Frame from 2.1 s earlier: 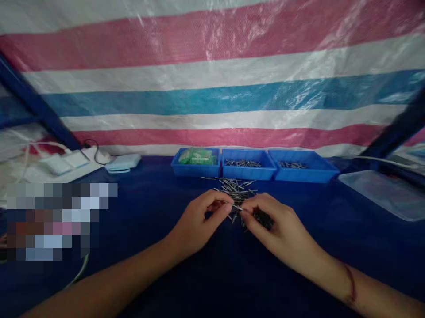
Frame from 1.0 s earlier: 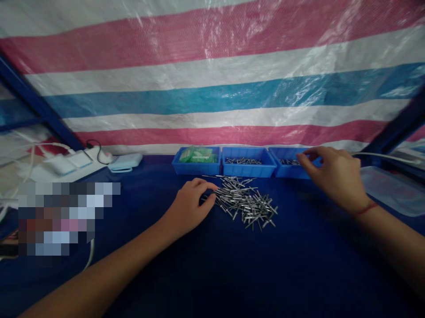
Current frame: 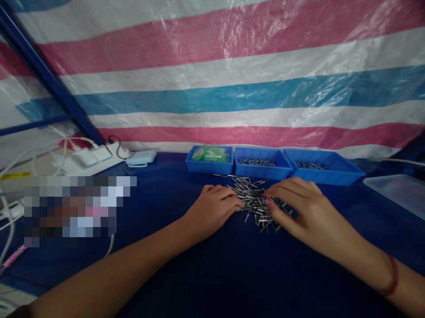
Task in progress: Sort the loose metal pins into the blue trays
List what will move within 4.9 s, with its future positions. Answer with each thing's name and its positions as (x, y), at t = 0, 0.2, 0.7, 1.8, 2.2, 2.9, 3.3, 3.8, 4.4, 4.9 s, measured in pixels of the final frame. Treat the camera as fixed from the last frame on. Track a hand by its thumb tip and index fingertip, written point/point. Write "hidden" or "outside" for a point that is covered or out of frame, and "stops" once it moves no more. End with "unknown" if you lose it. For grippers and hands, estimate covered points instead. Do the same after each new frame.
metal pin: hidden hidden (240, 200) (250, 205) (254, 201) (316, 148) hidden hidden hidden hidden
left hand: (240, 208)/(244, 208) (240, 204)/(244, 203) (242, 200)/(247, 200) (246, 204)/(251, 205) (244, 203)/(251, 201) (241, 202)/(248, 195) (248, 220)/(246, 212) (241, 212)/(243, 211) (248, 210)/(251, 208) (249, 211)/(258, 210)
right hand: (268, 204)/(263, 201) (264, 210)/(258, 207) (257, 216)/(251, 217) (258, 213)/(253, 216) (261, 207)/(258, 206) (321, 154)/(320, 160) (305, 165)/(306, 168) (276, 191)/(273, 192) (260, 219)/(256, 220) (258, 215)/(252, 220)

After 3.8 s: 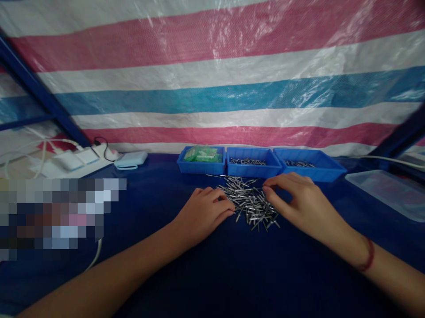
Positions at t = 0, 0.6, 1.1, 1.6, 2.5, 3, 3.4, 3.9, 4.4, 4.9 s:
metal pin: hidden hidden (238, 208) (240, 209) (242, 203) (253, 201) hidden hidden hidden hidden
left hand: (232, 211)/(235, 211) (239, 209)/(242, 208) (239, 211)/(248, 209) (238, 205)/(242, 205) (235, 203)/(240, 199) (238, 207)/(243, 203) (222, 205)/(229, 200) (220, 204)/(217, 207) (239, 210)/(241, 200) (241, 211)/(243, 211)
right hand: (265, 189)/(263, 191) (250, 218)/(246, 219) (248, 214)/(243, 219) (246, 217)/(242, 224) (250, 209)/(245, 208) (259, 206)/(258, 206) (310, 157)/(312, 160) (262, 197)/(258, 194) (245, 219)/(241, 224) (245, 219)/(243, 227)

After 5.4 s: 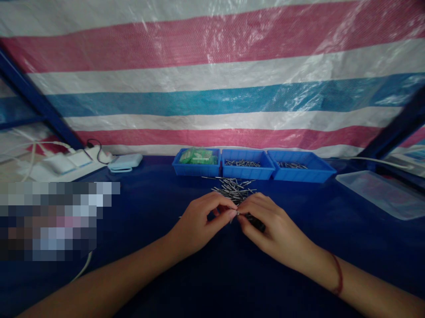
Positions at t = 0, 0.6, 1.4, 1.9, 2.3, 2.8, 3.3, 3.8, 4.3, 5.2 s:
metal pin: hidden hidden (198, 217) (216, 208) (235, 209) (234, 212) (236, 212) (231, 210) (289, 162) hidden
left hand: (235, 212)/(237, 212) (233, 210)/(236, 214) (192, 221)/(192, 220) (225, 205)/(227, 206) (234, 212)/(240, 215) (238, 216)/(242, 218) (234, 214)/(235, 214) (232, 212)/(231, 211) (217, 203)/(218, 191) (223, 202)/(225, 207)
right hand: (242, 217)/(235, 220) (246, 217)/(243, 220) (278, 171)/(286, 157) (251, 199)/(248, 188) (242, 218)/(237, 213) (244, 216)/(239, 218) (245, 215)/(239, 214) (241, 217)/(235, 219) (296, 160)/(300, 166) (245, 209)/(238, 199)

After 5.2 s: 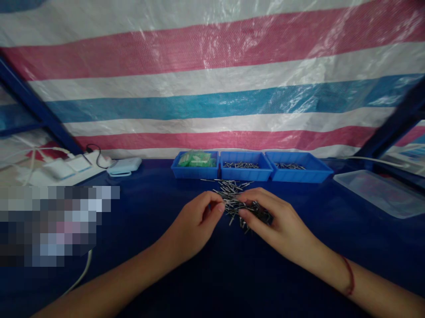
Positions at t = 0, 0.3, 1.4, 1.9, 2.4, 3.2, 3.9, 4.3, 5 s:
metal pin: (221, 203) (235, 209) (230, 212) (228, 215) (234, 218) (232, 216) (292, 166) hidden hidden
left hand: (221, 204)/(224, 209) (231, 215)/(231, 219) (231, 215)/(230, 215) (231, 218)/(231, 218) (234, 224)/(235, 219) (235, 221)/(233, 215) (227, 219)/(228, 218) (227, 219)/(223, 223) (235, 221)/(234, 224)
right hand: (243, 211)/(236, 201) (243, 213)/(238, 209) (243, 212)/(239, 214) (238, 216)/(232, 217) (237, 222)/(230, 221) (237, 225)/(228, 224) (297, 162)/(299, 163) (260, 188)/(256, 181) (242, 217)/(239, 217)

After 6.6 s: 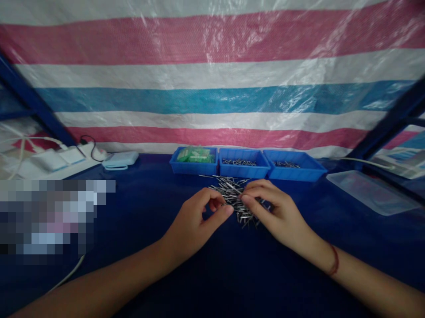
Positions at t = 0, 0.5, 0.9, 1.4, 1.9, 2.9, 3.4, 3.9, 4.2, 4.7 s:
metal pin: hidden hidden hidden hidden hidden (240, 201) (241, 204) (232, 203) (234, 201) (276, 153)
left hand: (229, 207)/(226, 208) (231, 215)/(235, 215) (248, 209)/(263, 203) (255, 215)/(257, 210) (251, 211)/(252, 205) (241, 208)/(244, 211) (241, 209)/(242, 209) (237, 204)/(237, 205) (239, 205)/(237, 204) (242, 214)/(244, 199)
right hand: (246, 198)/(242, 201) (293, 159)/(294, 158) (266, 177)/(263, 177) (260, 184)/(255, 184) (259, 184)/(255, 186) (245, 205)/(241, 204) (246, 206)/(241, 205) (246, 204)/(240, 203) (246, 206)/(238, 208) (286, 161)/(281, 164)

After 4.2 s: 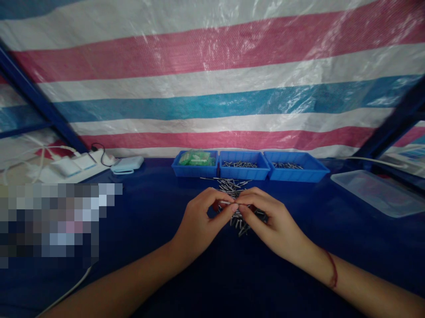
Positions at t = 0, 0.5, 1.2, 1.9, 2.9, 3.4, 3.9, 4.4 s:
metal pin: (230, 203) (272, 155) hidden hidden hidden hidden hidden hidden
metal pin: hidden hidden hidden (234, 202) (235, 203) (236, 202) (242, 203) (289, 163)
left hand: (235, 207)/(233, 205) (239, 216)/(241, 201) (241, 229)/(237, 229) (233, 207)/(235, 199) (234, 206)/(236, 208) (233, 204)/(237, 204) (232, 202)/(236, 206) (233, 209)/(237, 212)
right hand: (241, 208)/(233, 210) (282, 163)/(278, 165) (257, 197)/(255, 196) (236, 219)/(234, 226) (235, 215)/(234, 222) (239, 207)/(237, 209) (244, 207)/(242, 207) (293, 157)/(298, 160)

